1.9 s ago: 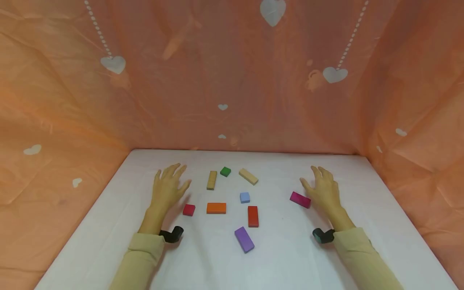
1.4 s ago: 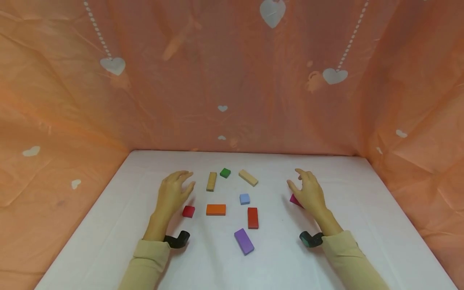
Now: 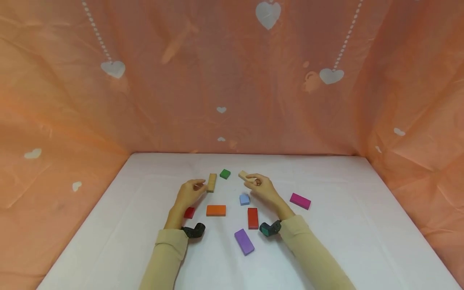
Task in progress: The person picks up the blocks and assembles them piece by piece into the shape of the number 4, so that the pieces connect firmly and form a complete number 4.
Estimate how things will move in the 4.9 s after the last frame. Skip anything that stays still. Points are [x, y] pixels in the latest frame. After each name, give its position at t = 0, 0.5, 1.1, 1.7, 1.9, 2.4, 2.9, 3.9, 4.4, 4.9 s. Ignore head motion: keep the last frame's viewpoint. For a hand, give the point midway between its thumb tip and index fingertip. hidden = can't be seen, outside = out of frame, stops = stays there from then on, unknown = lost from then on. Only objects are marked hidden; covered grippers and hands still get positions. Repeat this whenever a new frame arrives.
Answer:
plain wooden rectangular block: [212, 182] [212, 182] [212, 182] [212, 183] [212, 184] [213, 184] [214, 185] [218, 188] stops
left hand: [203, 185] [204, 184] [203, 184] [206, 186] [207, 187] [207, 188] [208, 189] [212, 193] stops
right hand: [243, 181] [234, 176] [226, 176] stops

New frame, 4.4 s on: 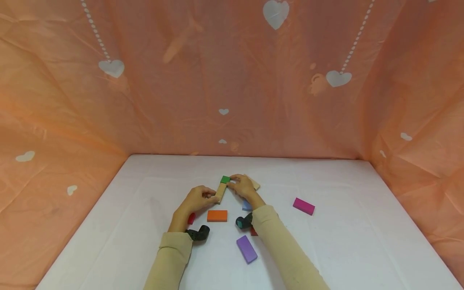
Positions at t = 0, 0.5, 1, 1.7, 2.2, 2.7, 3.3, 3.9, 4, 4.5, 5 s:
left hand: [214, 197] [215, 198] [215, 197] [212, 195] [201, 200] [196, 206] [189, 211] [181, 219] [181, 218] [183, 218] [188, 216]
right hand: [226, 181] [226, 181] [226, 182] [226, 179] [227, 182] [229, 191] [228, 204] [227, 212] [227, 212] [223, 215] [223, 215]

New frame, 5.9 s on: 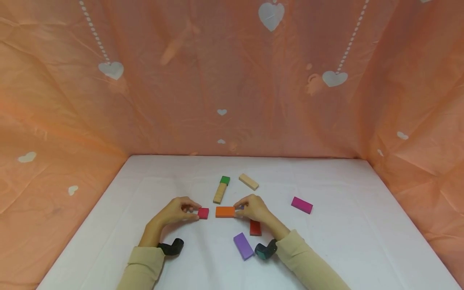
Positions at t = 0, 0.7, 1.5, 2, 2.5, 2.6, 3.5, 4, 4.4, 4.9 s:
small crimson square block: [203, 213] [208, 211] [211, 210] [212, 209] [214, 208] stops
left hand: [195, 214] [200, 212] [204, 209] [205, 209] [207, 208] [207, 208] [208, 207] [209, 207] [215, 206] [218, 207]
right hand: [231, 211] [234, 210] [233, 210] [233, 210] [235, 209] [235, 209] [235, 207] [235, 207] [235, 207] [238, 205]

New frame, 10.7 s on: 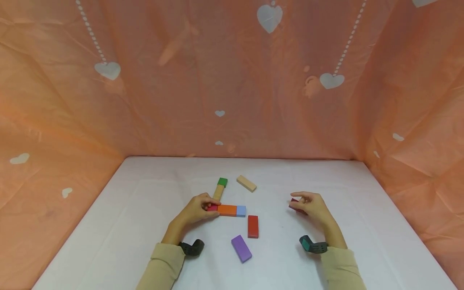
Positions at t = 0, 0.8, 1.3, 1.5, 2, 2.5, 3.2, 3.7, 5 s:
magenta rectangular block: [295, 202] [295, 202] [299, 206] [299, 206] [299, 206] [290, 206] [275, 206] [271, 206] [267, 207]
right hand: [288, 200] [300, 203] [301, 206] [301, 207] [300, 207] [291, 207] [277, 206] [272, 207] [268, 208]

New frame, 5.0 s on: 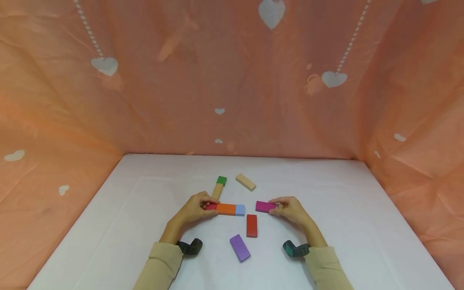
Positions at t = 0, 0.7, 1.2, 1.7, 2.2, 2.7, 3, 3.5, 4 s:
magenta rectangular block: [266, 207] [263, 208] [261, 208] [258, 209] stops

